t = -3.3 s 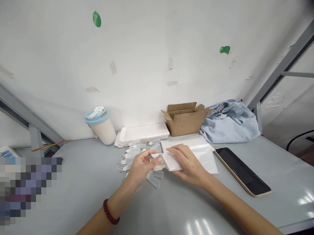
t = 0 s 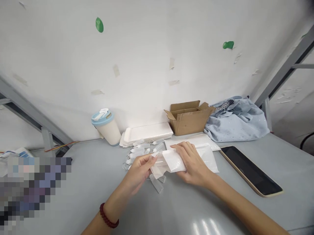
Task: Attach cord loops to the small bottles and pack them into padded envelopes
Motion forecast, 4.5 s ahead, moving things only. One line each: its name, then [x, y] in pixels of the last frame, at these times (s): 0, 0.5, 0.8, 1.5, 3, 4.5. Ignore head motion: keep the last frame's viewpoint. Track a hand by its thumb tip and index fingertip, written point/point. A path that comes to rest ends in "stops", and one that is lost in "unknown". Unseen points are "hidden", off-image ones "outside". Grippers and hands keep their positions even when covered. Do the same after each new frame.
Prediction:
white padded envelope: [186, 161] [183, 167] [175, 160] [171, 162] [190, 145] [189, 141]
left hand: [158, 155]/[163, 163] [169, 169]/[160, 169] [163, 167]/[158, 165] [162, 169]/[161, 186] [175, 147]/[170, 154] [151, 132]/[154, 135]
right hand: [176, 166]/[170, 149] [175, 174]/[166, 155] [173, 168]/[167, 157] [172, 164]/[163, 158] [195, 150]/[182, 140] [186, 150]/[183, 139]

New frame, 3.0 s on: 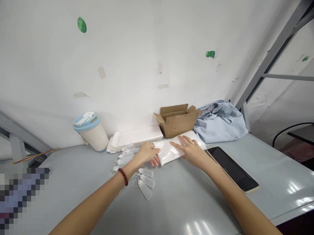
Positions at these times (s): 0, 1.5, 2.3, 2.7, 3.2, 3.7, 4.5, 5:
white padded envelope: [136, 136] [134, 134] [140, 156] [162, 176] [169, 169] [174, 165] [168, 168] [170, 167]
small clear bottle with cord loop: [145, 189] [145, 189] [145, 189] [145, 189] [145, 189] [145, 194] [132, 166] hidden
left hand: [164, 151]/[159, 158] [140, 136]/[143, 139] [118, 156]/[122, 153] [143, 181]/[145, 176] [135, 169]/[133, 183] [135, 197]/[143, 198] [131, 169]/[136, 159] [134, 175]/[142, 172]
right hand: [183, 153]/[171, 143] [175, 153]/[172, 142] [169, 160]/[165, 162] [165, 188]/[152, 161] [168, 176]/[155, 163] [171, 169]/[161, 156] [168, 174]/[156, 158] [169, 172]/[158, 156]

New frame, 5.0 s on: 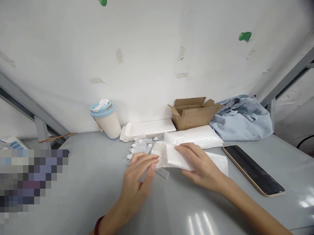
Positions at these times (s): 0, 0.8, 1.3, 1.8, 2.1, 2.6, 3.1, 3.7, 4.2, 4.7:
white padded envelope: [190, 161] [193, 158] [190, 160] [192, 166] [189, 162] [192, 164] [194, 159] [194, 160] [191, 165] [191, 171]
small clear bottle with cord loop: [162, 173] [143, 154] [138, 149] [152, 156] [146, 152] [155, 160] hidden hidden hidden hidden
small clear bottle with cord loop: [141, 169] [141, 169] [141, 169] [141, 169] [141, 169] [141, 169] [139, 160] [137, 149] [154, 160] hidden
left hand: [152, 164]/[160, 162] [140, 153]/[137, 147] [129, 150]/[127, 150] [148, 158]/[149, 154] [138, 153]/[133, 149] [154, 164]/[159, 166] [146, 170]/[152, 171] [132, 151]/[131, 144] [154, 165]/[157, 159] [155, 166]/[161, 169]
right hand: [186, 165]/[175, 148] [184, 161]/[177, 144] [184, 166]/[174, 148] [181, 168]/[172, 150] [185, 168]/[176, 149] [185, 169]/[172, 153] [185, 162]/[176, 144] [183, 164]/[175, 145] [182, 170]/[171, 151] [180, 178]/[166, 158]

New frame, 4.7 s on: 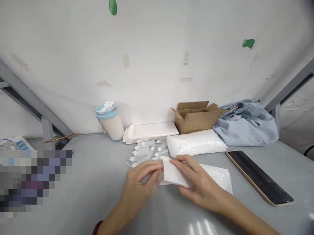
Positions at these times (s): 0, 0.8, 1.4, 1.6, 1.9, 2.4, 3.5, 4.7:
white padded envelope: [195, 176] [189, 184] [194, 175] [196, 176] [201, 180] [205, 179] [200, 139] [199, 140]
left hand: [159, 170]/[164, 173] [166, 175]/[163, 187] [155, 161]/[162, 167] [161, 176]/[171, 169] [165, 182]/[174, 172] [164, 187]/[173, 190] [162, 137]/[164, 135] [156, 145]/[158, 146]
right hand: [184, 183]/[170, 162] [177, 186]/[165, 170] [185, 179]/[169, 164] [187, 181]/[170, 168] [191, 183]/[175, 176] [188, 184]/[177, 178] [195, 149]/[191, 149] [186, 156]/[183, 145]

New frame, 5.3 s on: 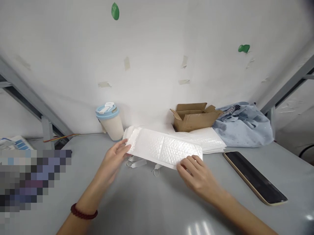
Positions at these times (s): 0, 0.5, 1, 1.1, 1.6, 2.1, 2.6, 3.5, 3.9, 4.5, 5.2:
white padded envelope: [163, 148] [187, 180] [192, 175] [194, 172] [201, 168] [193, 177] [192, 180] [194, 179] [196, 180] [190, 183] [193, 171]
small clear bottle with cord loop: [139, 164] [139, 164] [139, 164] [139, 164] [140, 165] [141, 167] [142, 168] [156, 174] [160, 174] hidden hidden
small clear bottle with cord loop: [136, 158] [136, 158] [136, 158] [136, 158] [136, 158] [136, 158] [136, 158] [136, 158] [136, 158] [139, 157] [143, 154]
left hand: [131, 144]/[130, 140] [160, 182]/[162, 180] [158, 167]/[156, 177] [155, 166]/[156, 169] [150, 165]/[149, 171] [155, 167]/[161, 171] [142, 169]/[142, 169] [152, 174]/[159, 174] [160, 175]/[164, 183] [141, 157]/[149, 149] [142, 155]/[138, 150]
right hand: [184, 167]/[178, 170] [173, 195]/[164, 166] [180, 182]/[170, 169] [184, 177]/[173, 163] [189, 171]/[177, 156] [183, 182]/[168, 166] [178, 187]/[166, 167] [179, 186]/[166, 166] [180, 185]/[165, 169] [176, 192]/[160, 172] [180, 175]/[170, 154]

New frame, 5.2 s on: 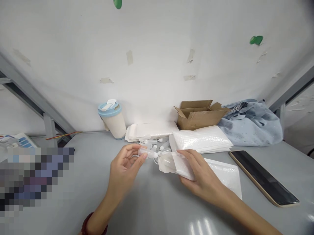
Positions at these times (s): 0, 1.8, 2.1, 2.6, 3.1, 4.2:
white padded envelope: [201, 172] [191, 188] [192, 183] [182, 178] [224, 205] [184, 206]
right hand: [186, 174]/[175, 153] [174, 192]/[162, 173] [176, 193]/[162, 176] [187, 177]/[179, 158] [204, 179]/[202, 158] [188, 189]/[177, 170]

